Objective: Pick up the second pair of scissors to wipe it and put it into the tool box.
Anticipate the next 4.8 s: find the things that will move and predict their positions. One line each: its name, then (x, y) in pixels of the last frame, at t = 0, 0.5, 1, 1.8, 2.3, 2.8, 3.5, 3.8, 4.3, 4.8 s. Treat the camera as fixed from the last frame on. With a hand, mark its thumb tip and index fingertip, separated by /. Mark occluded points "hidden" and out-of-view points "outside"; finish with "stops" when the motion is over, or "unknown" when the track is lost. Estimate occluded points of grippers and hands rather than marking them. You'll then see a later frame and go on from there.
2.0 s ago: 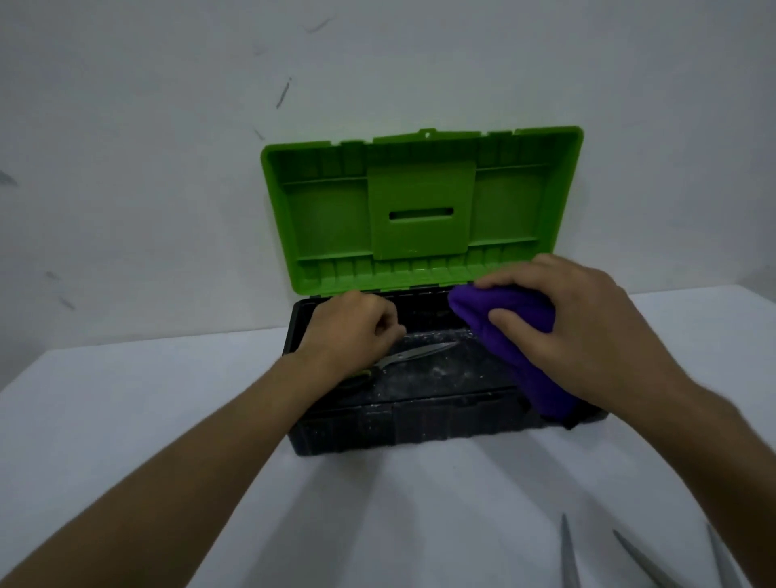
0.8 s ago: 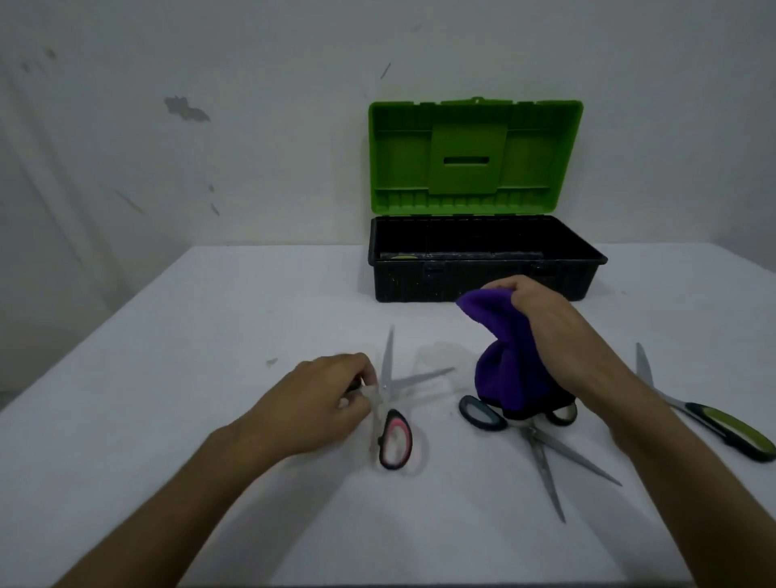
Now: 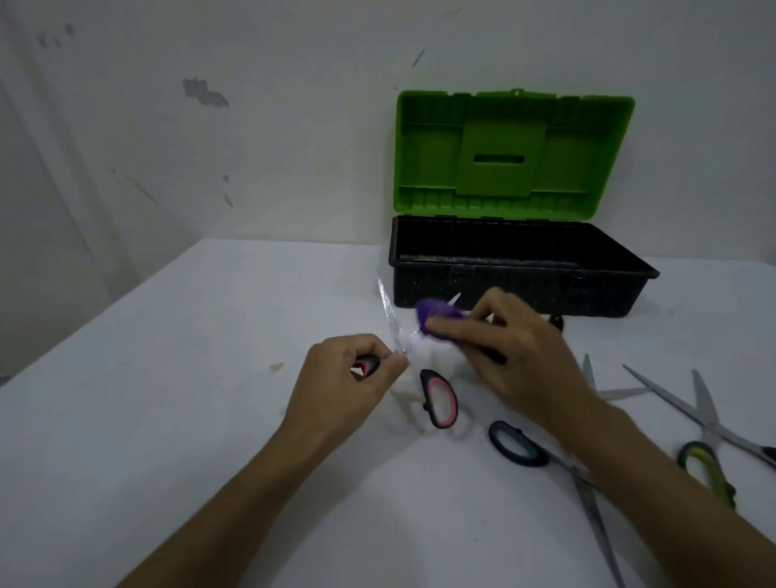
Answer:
purple cloth: (451, 323) (497, 297) (511, 305) (459, 307) (514, 320) (503, 302) (518, 290) (518, 308) (442, 342) (449, 346)
red and black handled scissors: (407, 360) (408, 367) (417, 371) (415, 380) (418, 392) (407, 382) (396, 355) (382, 344) (399, 343) (401, 344)
left hand: (404, 353)/(395, 374) (407, 359)/(394, 387) (415, 365)/(403, 396) (415, 379)/(414, 395) (424, 389)/(413, 410) (409, 379)/(397, 402) (397, 356)/(387, 371) (373, 338)/(380, 348) (400, 352)/(406, 361) (390, 348)/(399, 353)
right hand: (455, 336)/(436, 312) (498, 308)/(488, 278) (509, 309)/(503, 274) (467, 327)/(454, 297) (507, 309)/(502, 282) (498, 313)/(490, 282) (518, 297)/(515, 269) (521, 297)/(516, 258) (442, 366)/(420, 341) (442, 352)/(435, 317)

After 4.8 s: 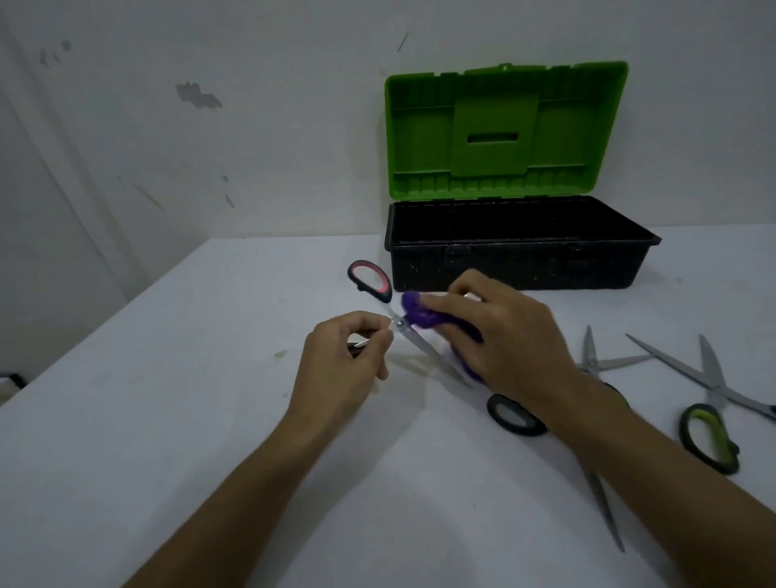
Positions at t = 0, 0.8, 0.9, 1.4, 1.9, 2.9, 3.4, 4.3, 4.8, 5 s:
purple cloth: (444, 323) (468, 311) (468, 290) (425, 323) (461, 312) (468, 311) (478, 270) (488, 235) (549, 191) (576, 202)
red and black handled scissors: (395, 323) (383, 320) (374, 311) (377, 307) (359, 309) (386, 324) (399, 345) (384, 299) (447, 214) (460, 202)
left hand: (385, 328)/(395, 332) (374, 323)/(379, 327) (365, 316)/(371, 317) (370, 312)/(375, 315) (356, 331)/(351, 295) (429, 349)/(403, 348) (426, 364)/(399, 377) (409, 313)/(380, 323) (471, 224)/(446, 232) (476, 193)/(460, 210)
right hand: (437, 329)/(429, 295) (459, 305)/(447, 280) (472, 299)/(462, 268) (424, 337)/(402, 308) (467, 318)/(444, 288) (465, 299)/(455, 253) (482, 276)/(474, 244) (484, 244)/(477, 204) (537, 176)/(530, 149) (558, 182)/(549, 155)

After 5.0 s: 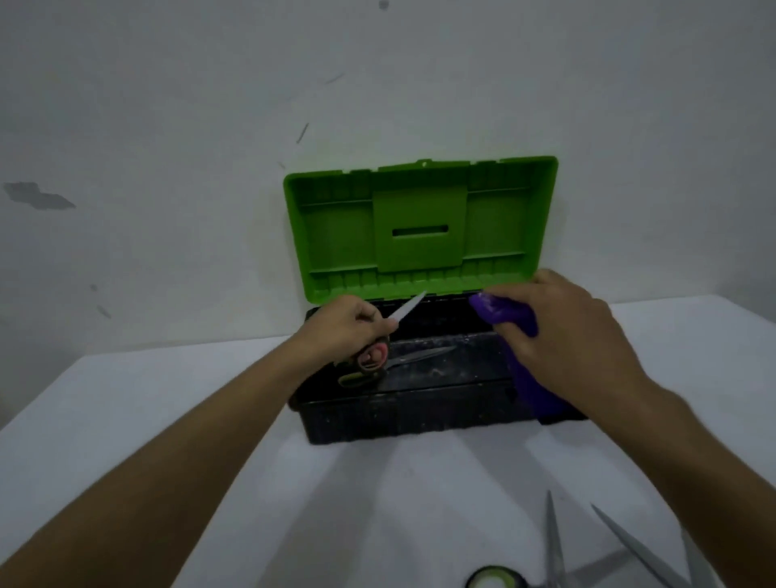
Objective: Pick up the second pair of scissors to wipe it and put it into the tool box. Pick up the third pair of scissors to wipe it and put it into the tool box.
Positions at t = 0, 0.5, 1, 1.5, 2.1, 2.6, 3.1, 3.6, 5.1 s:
purple cloth: (519, 346) (551, 383) outside outside outside outside outside outside (378, 544)
red and black handled scissors: (383, 332) (425, 373) hidden hidden hidden hidden hidden hidden hidden
small green and black scissors: (548, 572) (548, 572) (548, 572) (549, 578) (505, 518) (366, 554) outside (297, 568) (283, 586)
left hand: (402, 319)/(384, 343) (436, 331)/(419, 356) outside/(499, 564) outside/(521, 551) (488, 525)/(472, 519) (359, 575)/outside outside (280, 576)/outside outside
right hand: (495, 319)/(481, 283) (520, 336)/(522, 284) (582, 540)/(603, 508) outside outside (436, 587)/(436, 500) outside/(228, 556) outside/(296, 528) (362, 540)/(336, 479)

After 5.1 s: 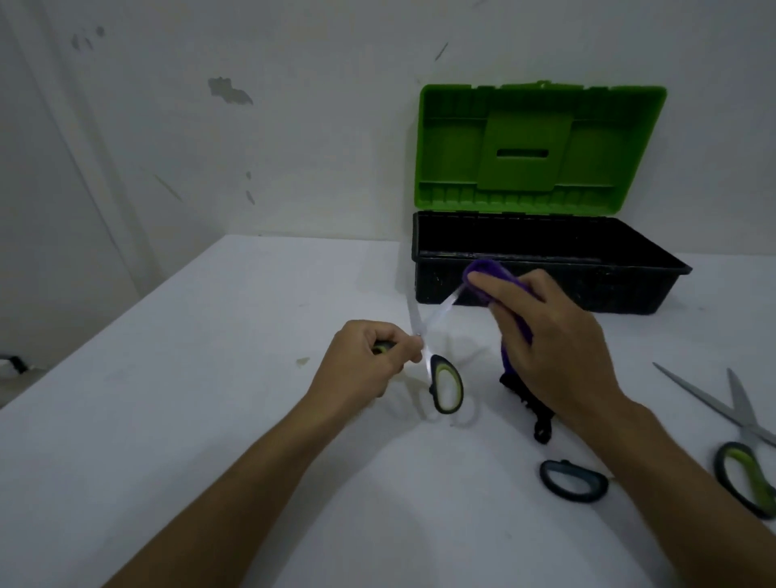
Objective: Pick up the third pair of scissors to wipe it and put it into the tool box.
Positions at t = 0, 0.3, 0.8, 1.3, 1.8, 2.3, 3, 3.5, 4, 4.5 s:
purple cloth: (504, 310) (494, 323) (505, 323) (514, 316) (526, 311) (464, 337) (473, 326) (512, 310) (508, 311) (523, 310)
small green and black scissors: (423, 344) (426, 348) (431, 353) (435, 350) (421, 349) (430, 334) (436, 318) (420, 348) stops
left hand: (421, 335)/(419, 364) (428, 339)/(423, 365) (434, 344)/(428, 370) (438, 348)/(427, 370) (438, 356)/(408, 368) (426, 338)/(429, 342) (422, 324)/(440, 317) (428, 351)/(420, 350) (426, 351)/(414, 355) (421, 348)/(413, 350)
right hand: (494, 305)/(478, 268) (475, 317)/(458, 284) (497, 308)/(478, 279) (499, 308)/(484, 277) (526, 293)/(509, 256) (458, 336)/(444, 301) (467, 326)/(462, 288) (503, 311)/(496, 281) (499, 305)/(499, 276) (514, 298)/(514, 274)

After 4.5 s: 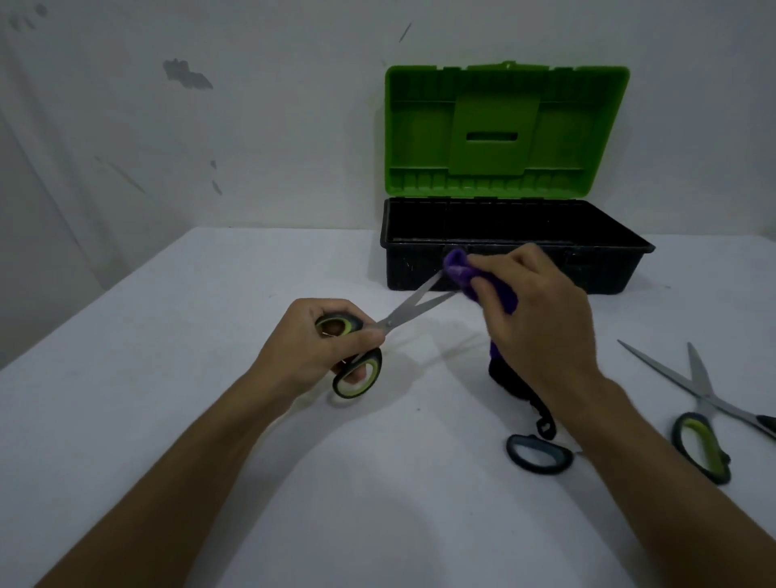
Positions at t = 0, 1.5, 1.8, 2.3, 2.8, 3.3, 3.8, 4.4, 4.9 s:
purple cloth: (485, 291) (498, 287) (479, 299) (459, 313) (471, 319) (469, 316) (463, 317) (425, 329) (455, 315)
small green and black scissors: (377, 332) (389, 314) (402, 351) (396, 340) (385, 328) (388, 324) (397, 328) (409, 344) (403, 339)
left hand: (384, 332)/(376, 335) (378, 322)/(381, 347) (400, 328)/(376, 326) (401, 340)/(394, 360) (389, 329)/(387, 342) (388, 325)/(386, 336) (395, 326)/(398, 345) (394, 334)/(400, 359) (396, 334)/(401, 362)
right hand: (475, 279)/(476, 255) (495, 265)/(496, 232) (471, 282)/(469, 251) (441, 302)/(442, 261) (452, 291)/(455, 263) (444, 298)/(456, 262) (439, 299)/(446, 266) (404, 321)/(404, 297) (430, 307)/(426, 285)

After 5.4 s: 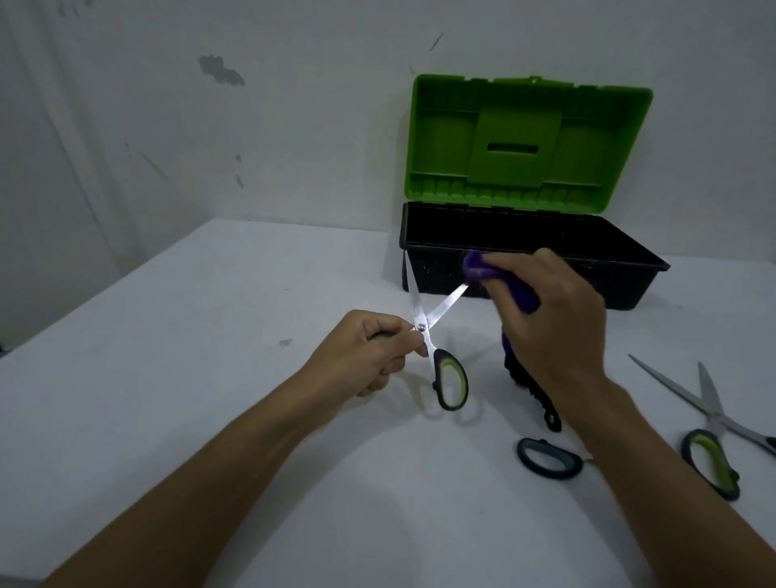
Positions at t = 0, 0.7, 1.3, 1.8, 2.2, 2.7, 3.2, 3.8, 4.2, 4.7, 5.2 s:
purple cloth: (507, 293) (482, 294) (463, 277) (435, 299) (480, 282) (453, 273) (424, 305) (439, 309) (474, 280) (501, 268) (503, 271)
small green and black scissors: (424, 335) (436, 347) (416, 337) (412, 340) (418, 343) (403, 310) (406, 347) (414, 345) (405, 334) (411, 336) (420, 338)
left hand: (417, 332)/(420, 360) (449, 357)/(433, 364) (426, 345)/(418, 353) (421, 345)/(414, 353) (424, 349)/(414, 358) (433, 330)/(416, 335) (439, 353)/(433, 346) (441, 360)/(412, 373) (424, 350)/(400, 362) (430, 354)/(409, 370) (446, 365)/(416, 365)
right hand: (485, 278)/(489, 254) (469, 256)/(496, 260) (470, 287)/(467, 261) (432, 315)/(429, 289) (483, 280)/(471, 270) (452, 297)/(460, 260) (435, 322)/(424, 273) (454, 320)/(440, 275) (479, 299)/(479, 251) (507, 283)/(515, 239) (502, 288)/(510, 241)

